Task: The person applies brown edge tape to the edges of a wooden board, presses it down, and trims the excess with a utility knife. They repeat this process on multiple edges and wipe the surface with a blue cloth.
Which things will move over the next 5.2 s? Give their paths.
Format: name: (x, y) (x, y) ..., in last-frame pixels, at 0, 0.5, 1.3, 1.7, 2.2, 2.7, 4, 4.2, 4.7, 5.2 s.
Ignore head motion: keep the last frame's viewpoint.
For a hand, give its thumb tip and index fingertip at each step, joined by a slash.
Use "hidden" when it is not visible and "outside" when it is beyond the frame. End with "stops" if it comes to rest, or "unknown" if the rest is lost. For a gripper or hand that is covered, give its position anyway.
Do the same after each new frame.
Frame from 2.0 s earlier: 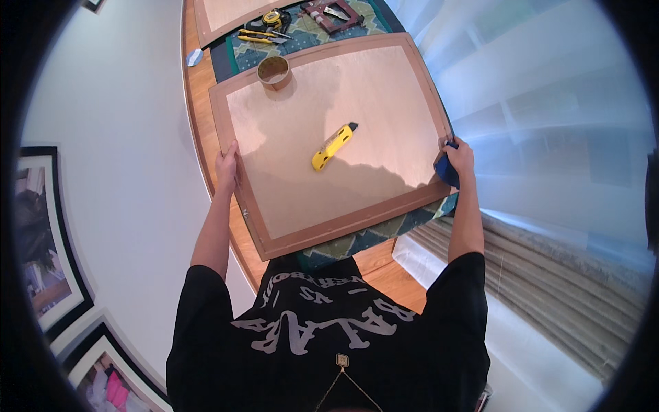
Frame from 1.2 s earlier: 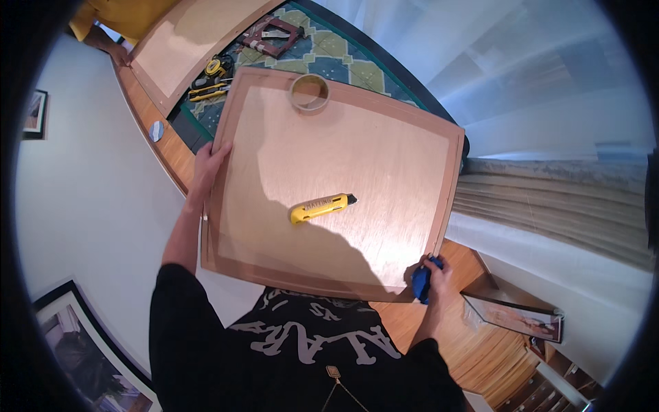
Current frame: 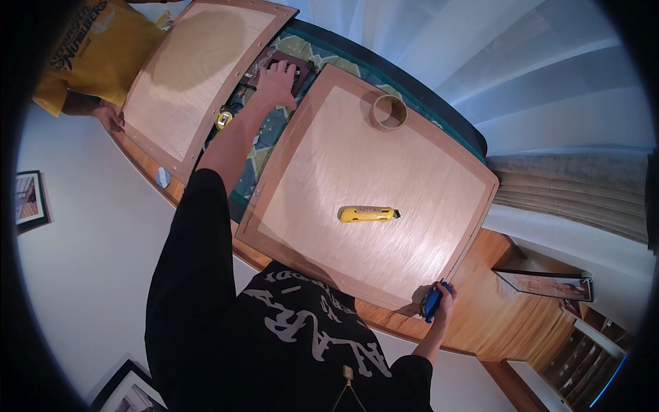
roll of brown tape: (389, 112) (389, 112) (389, 112) (389, 112) (391, 106) (416, 255) (436, 323) (442, 324) (469, 287) (474, 251)
blue cloth: (431, 302) (432, 303) (428, 304) (422, 301) (423, 302) (404, 254) stops
maroon staple gun: (280, 72) (292, 64) (291, 73) stops
left hand: (290, 105)/(289, 70) (306, 76)/(300, 44) (300, 132)/(280, 119) (294, 128)/(276, 108) (380, 120)/(400, 84) (404, 258)/(413, 214) (410, 329)/(410, 326) (418, 337)/(412, 329) (446, 296)/(447, 293) (454, 265)/(455, 267)
right hand: (439, 283)/(442, 283) (438, 285)/(443, 284) (435, 284)/(439, 282) (428, 283)/(433, 280) (431, 284)/(436, 278) (439, 253)/(444, 231) (453, 326)/(441, 313) (459, 319)/(447, 310) (484, 284)/(470, 275) (472, 245)/(470, 232)

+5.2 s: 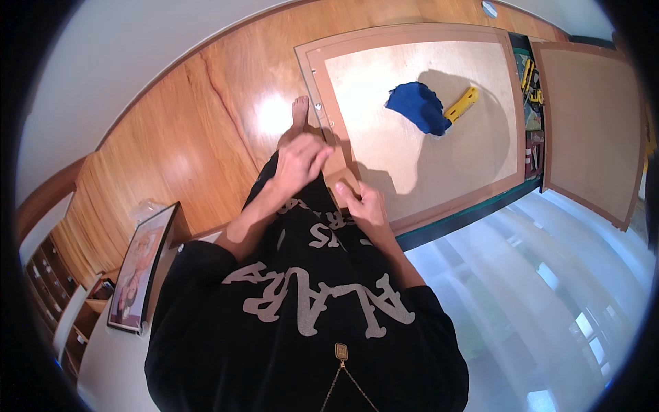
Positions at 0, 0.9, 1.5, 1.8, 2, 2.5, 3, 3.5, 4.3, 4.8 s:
roll of brown tape: (343, 185) (345, 148) (344, 148) (343, 146) (343, 145) (345, 147) (366, 212) (384, 248) (387, 258) (378, 260)
left hand: (331, 149)/(324, 149) (332, 113)/(330, 107) (335, 115)/(328, 99) (329, 112)/(304, 74) (334, 114)/(302, 79) (330, 110)/(314, 122) (330, 106)/(316, 118) (330, 106)/(316, 120) (328, 101)/(316, 114) (325, 104)/(315, 114)
right hand: (340, 186)/(344, 191) (335, 156)/(339, 143) (336, 154)/(339, 144) (335, 155)/(336, 148) (335, 154)/(336, 152) (336, 165)/(337, 161) (356, 213)/(363, 209) (372, 257)/(377, 243) (376, 257)/(371, 256) (367, 254)/(363, 254)

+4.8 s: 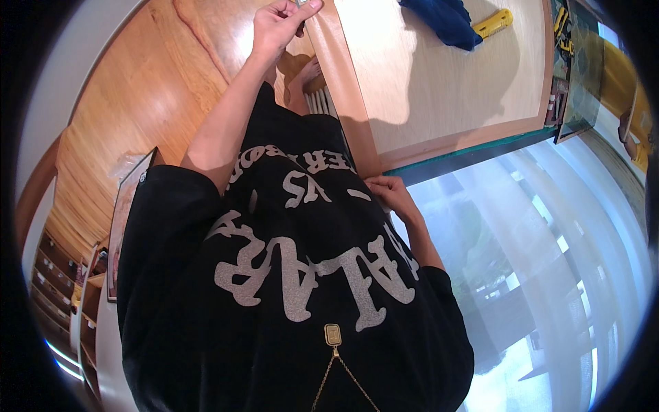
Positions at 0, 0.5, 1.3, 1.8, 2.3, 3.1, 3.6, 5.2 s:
roll of brown tape: (379, 194) (376, 198) (387, 214) (385, 207) (382, 207) (383, 203) (378, 201) (366, 192)
left hand: (317, 6)/(303, 19) (312, 7)/(301, 16) (325, 32)/(320, 8) (325, 23)/(334, 4) (335, 19)/(346, 16) (324, 15)/(327, 15) (326, 16)/(332, 15) (282, 42)/(312, 26)
right hand: (367, 186)/(361, 186) (364, 183)/(361, 183) (373, 199)/(367, 196) (374, 191)/(369, 190) (369, 188)/(364, 185) (369, 186)/(364, 182) (364, 184)/(360, 182) (351, 177)/(350, 174)

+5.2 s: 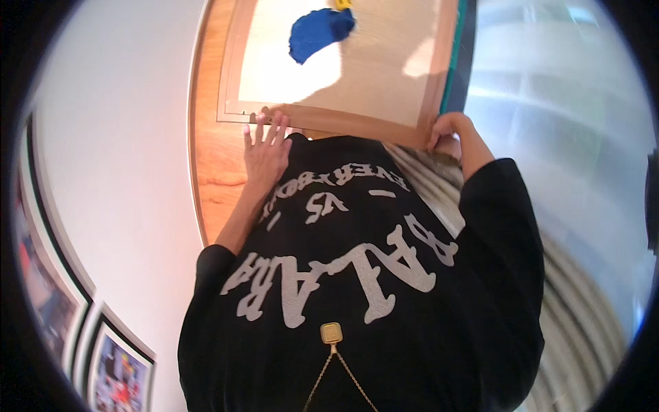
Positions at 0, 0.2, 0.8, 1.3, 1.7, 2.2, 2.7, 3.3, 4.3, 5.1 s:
yellow utility knife: (342, 3) (342, 3) (342, 3) (342, 3) (342, 3) (342, 3) (343, 5) (447, 74) (420, 157) (423, 161)
left hand: (297, 141)/(296, 118) (284, 125)/(284, 115) (285, 114)/(287, 106) (395, 149)/(402, 136) (366, 146)/(372, 131) (285, 108)/(283, 96) (290, 114)/(286, 109) (300, 102)/(299, 89) (396, 127)/(392, 121) (406, 141)/(413, 128)
right hand: (429, 151)/(429, 149) (429, 142)/(432, 137) (421, 137)/(423, 136) (419, 130)/(420, 129) (422, 127)/(424, 128) (372, 101)/(376, 97) (337, 7)/(337, 1) (448, 75)/(454, 63) (406, 168)/(421, 152) (408, 170)/(423, 155)

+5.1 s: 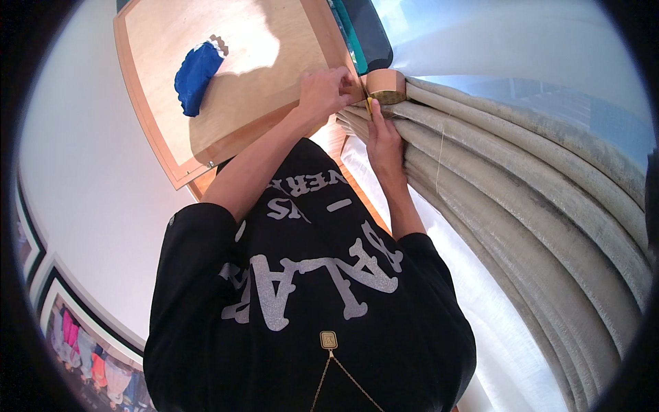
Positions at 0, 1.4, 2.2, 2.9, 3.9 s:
roll of brown tape: (386, 87) (397, 70) (267, 30) stops
yellow utility knife: (371, 107) (430, 71) (283, 48) (189, 31) (189, 31)
blue cloth: (196, 76) (196, 76) (196, 76) (169, 104) (249, 147)
left hand: (350, 98)/(348, 81) (355, 95)/(352, 81) (265, 141)/(257, 131) (157, 107)/(157, 95) (255, 117)/(255, 109)
right hand: (369, 125)/(372, 100) (391, 65)/(407, 71) (278, 56)/(293, 45) (168, 66)/(177, 53) (244, 147)/(254, 142)

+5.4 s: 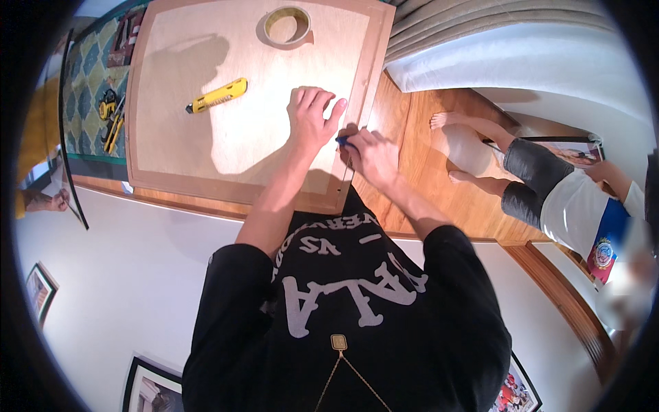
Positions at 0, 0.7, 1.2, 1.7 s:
blue cloth: (345, 142) (338, 150) (363, 58) (257, 117)
left hand: (341, 100)/(331, 99) (337, 101)/(327, 99) (343, 101)/(336, 95) (227, 92)/(215, 75)
right hand: (350, 145)/(351, 139) (344, 151)/(348, 147) (370, 63)/(372, 60) (308, 58)/(318, 51)

